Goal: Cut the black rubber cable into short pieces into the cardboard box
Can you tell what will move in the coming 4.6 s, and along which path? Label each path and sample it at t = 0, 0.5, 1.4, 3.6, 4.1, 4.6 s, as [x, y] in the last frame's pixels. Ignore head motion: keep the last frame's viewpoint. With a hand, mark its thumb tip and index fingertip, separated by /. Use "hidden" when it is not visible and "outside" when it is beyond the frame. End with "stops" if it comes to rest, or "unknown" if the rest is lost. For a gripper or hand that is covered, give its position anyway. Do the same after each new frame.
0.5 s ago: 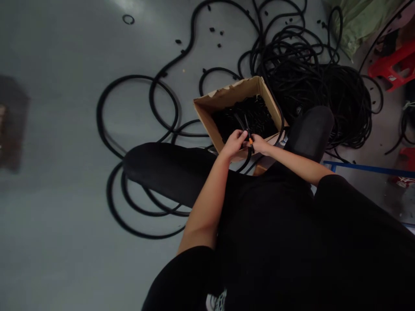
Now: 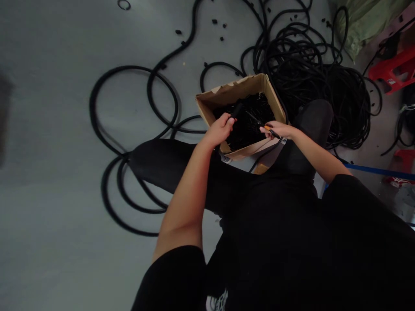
orange and black scissors: [267, 129] [260, 135] [261, 137] [261, 141] stops
long black rubber cable: [236, 112] [242, 126] [247, 130] [240, 130] [246, 134] [246, 134]
left hand: [236, 116]/[235, 121] [246, 126]/[243, 132] [246, 130]/[244, 138] [236, 131]/[237, 130] [243, 134]/[244, 138] [244, 134]/[245, 137]
right hand: [252, 132]/[265, 131] [246, 140]/[261, 139] [248, 141]/[263, 144] [251, 147]/[261, 146] [244, 148]/[258, 146] [246, 147]/[259, 146]

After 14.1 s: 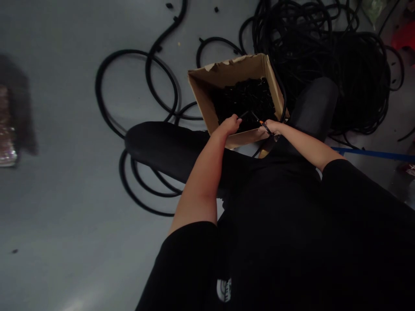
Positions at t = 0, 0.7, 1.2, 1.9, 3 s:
long black rubber cable: [244, 117] [249, 122] [247, 120] [249, 123] [249, 123]
left hand: [240, 120]/[239, 121] [246, 124]/[247, 127] [244, 123]/[246, 126] [247, 124]/[247, 127] [247, 124]/[247, 128]

